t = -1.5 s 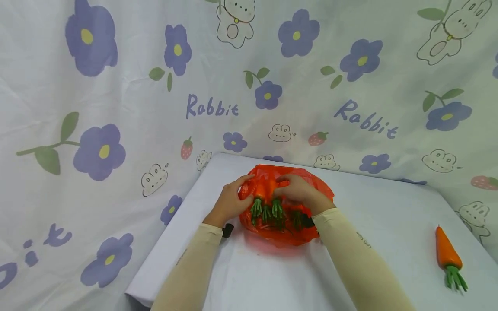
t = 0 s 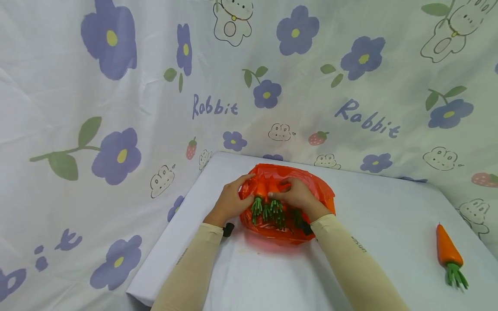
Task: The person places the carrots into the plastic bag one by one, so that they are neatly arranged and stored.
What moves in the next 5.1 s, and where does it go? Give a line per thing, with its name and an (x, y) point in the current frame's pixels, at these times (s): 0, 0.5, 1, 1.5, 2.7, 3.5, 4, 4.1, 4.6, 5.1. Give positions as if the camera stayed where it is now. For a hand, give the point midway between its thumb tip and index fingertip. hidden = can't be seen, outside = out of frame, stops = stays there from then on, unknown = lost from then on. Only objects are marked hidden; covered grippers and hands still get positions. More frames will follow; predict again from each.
orange toy carrot with green leaves: (331, 204) (331, 204) (331, 204) (331, 204) (331, 204) (341, 219) (344, 217) stops
right hand: (266, 190) (269, 188) (270, 186) (311, 198) (332, 215) (324, 215) stops

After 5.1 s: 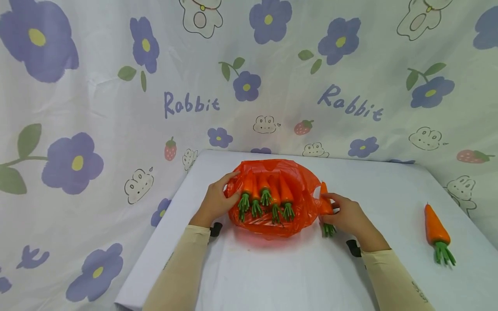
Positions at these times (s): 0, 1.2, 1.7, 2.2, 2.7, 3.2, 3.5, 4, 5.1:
orange toy carrot with green leaves: (326, 205) (328, 197) (333, 185) (300, 183) (266, 195) (272, 189) (275, 188) (279, 187) (282, 187)
right hand: (313, 207) (319, 194) (327, 183) (293, 183) (255, 194) (260, 188) (264, 188) (269, 186) (276, 187)

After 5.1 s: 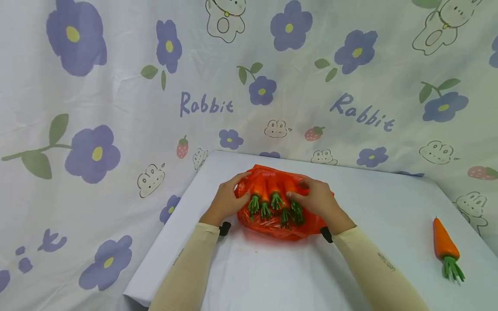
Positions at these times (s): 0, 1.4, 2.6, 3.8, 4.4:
orange toy carrot with green leaves: (445, 244) (445, 244) (445, 242) (440, 235) (392, 213)
right hand: (285, 190) (359, 213) (443, 240) (434, 236) (383, 216)

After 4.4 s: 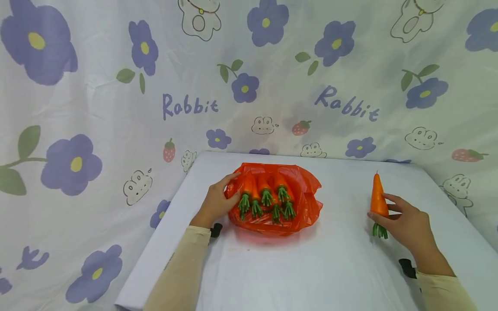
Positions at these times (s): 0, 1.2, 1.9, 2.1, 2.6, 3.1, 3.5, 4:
orange toy carrot with green leaves: (379, 202) (280, 198) (256, 194) (254, 196) (256, 190) (255, 188) stops
right hand: (371, 206) (274, 203) (251, 197) (250, 200) (251, 191) stops

